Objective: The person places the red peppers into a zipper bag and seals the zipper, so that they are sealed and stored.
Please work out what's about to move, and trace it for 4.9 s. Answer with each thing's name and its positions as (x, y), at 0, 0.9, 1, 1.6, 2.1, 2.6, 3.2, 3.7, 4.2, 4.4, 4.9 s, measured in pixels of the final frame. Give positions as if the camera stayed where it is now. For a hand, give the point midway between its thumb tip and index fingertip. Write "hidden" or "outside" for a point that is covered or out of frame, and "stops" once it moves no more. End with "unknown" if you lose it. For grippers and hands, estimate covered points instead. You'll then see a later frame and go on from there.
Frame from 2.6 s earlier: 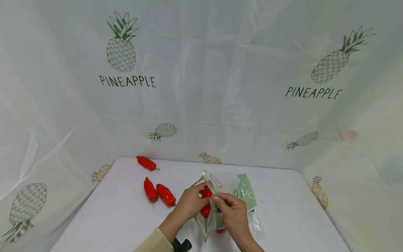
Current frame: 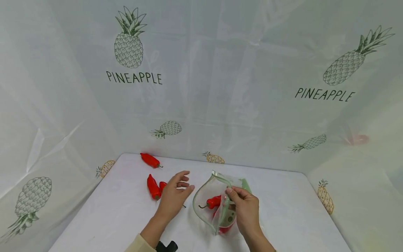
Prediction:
red pepper: (153, 187) (153, 187) (153, 187) (152, 187) (148, 186) (148, 184) (160, 185) (178, 190) (204, 206) (208, 205) (210, 200)
left hand: (192, 181) (145, 179) (146, 181) (150, 184) (145, 183) (146, 180) (159, 181) (178, 186) (207, 202) (212, 201) (213, 196)

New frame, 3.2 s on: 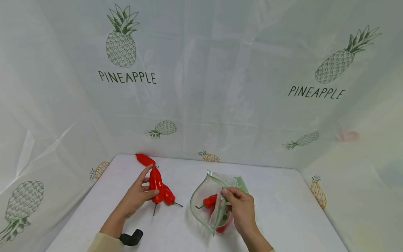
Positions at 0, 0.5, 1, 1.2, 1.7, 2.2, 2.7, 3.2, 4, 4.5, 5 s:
red pepper: (156, 185) (174, 190) (200, 205) (204, 203) (206, 199) (209, 193) (211, 192) (215, 192) stops
left hand: (155, 181) (174, 185) (204, 201) (208, 199) (209, 194) (211, 193) (213, 192) (205, 194) (195, 191) (164, 188) (161, 190)
right hand: (223, 192) (223, 191) (219, 192) (218, 192) (215, 192) (214, 190) (218, 188) (219, 188) (220, 190) stops

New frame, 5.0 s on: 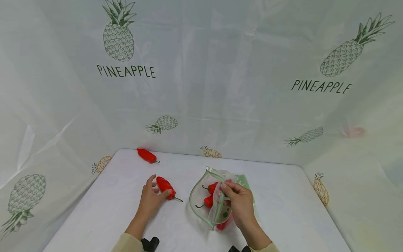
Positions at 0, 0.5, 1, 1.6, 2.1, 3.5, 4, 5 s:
red pepper: (166, 188) (166, 187) (166, 186) (168, 182) (176, 182) (203, 196) (205, 194) (206, 194)
left hand: (161, 185) (163, 185) (163, 184) (167, 181) (176, 180) (206, 194) (208, 192) (208, 189)
right hand: (222, 187) (221, 187) (222, 188) (222, 188) (221, 187) (217, 187) (215, 188) (212, 191)

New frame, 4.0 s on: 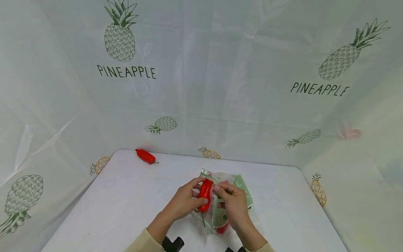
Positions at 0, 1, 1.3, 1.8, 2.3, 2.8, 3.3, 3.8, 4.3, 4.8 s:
red pepper: (205, 195) (206, 195) (207, 200) (208, 202) stops
left hand: (208, 193) (207, 190) (211, 193) (213, 197) (204, 189) (181, 171) (157, 161) (149, 155) (150, 157) (149, 161)
right hand: (215, 189) (212, 191) (214, 190) (217, 189) (217, 189) (217, 190) (219, 191) (222, 191) stops

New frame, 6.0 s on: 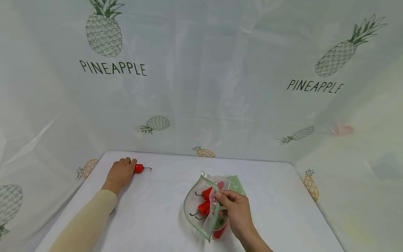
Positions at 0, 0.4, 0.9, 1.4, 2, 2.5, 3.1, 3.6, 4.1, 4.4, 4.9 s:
clear zipper bag with green print: (216, 205) (216, 205) (217, 205) (217, 204) (217, 204) (220, 204) (220, 204) (220, 201) (221, 199) (220, 197) (220, 195)
red pepper: (133, 168) (134, 169) (141, 170) (154, 176) (178, 204) (191, 216) (199, 207) (203, 202) (204, 200) (205, 197) (207, 194)
left hand: (130, 168) (132, 170) (142, 168) (156, 173) (180, 197) (194, 207) (201, 196) (205, 192) (199, 196) (195, 203) (200, 215)
right hand: (216, 196) (215, 197) (215, 196) (213, 194) (210, 193) (207, 193) (207, 194) (214, 186) (216, 182) (217, 178) (221, 177)

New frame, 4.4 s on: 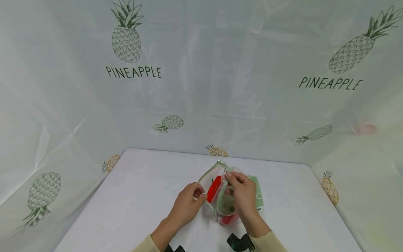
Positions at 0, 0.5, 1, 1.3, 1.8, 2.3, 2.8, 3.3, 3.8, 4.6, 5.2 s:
clear zipper bag with green print: (230, 193) (231, 192) (231, 193) (230, 195) (231, 196) (231, 198) (231, 198) (231, 198) (230, 197) (229, 196) (219, 189)
red pepper: (214, 190) (216, 187) (216, 189) (215, 192) (214, 195) (213, 197) (211, 198) (210, 200) (208, 202) stops
left hand: (206, 198) (211, 209) (202, 197) (200, 183) (213, 167) (217, 171) (215, 171) (213, 167) (211, 165) (209, 163) (189, 164)
right hand: (228, 175) (231, 173) (229, 176) (227, 180) (226, 184) (223, 189) (220, 192) (222, 196) (221, 215) (207, 231) (224, 222)

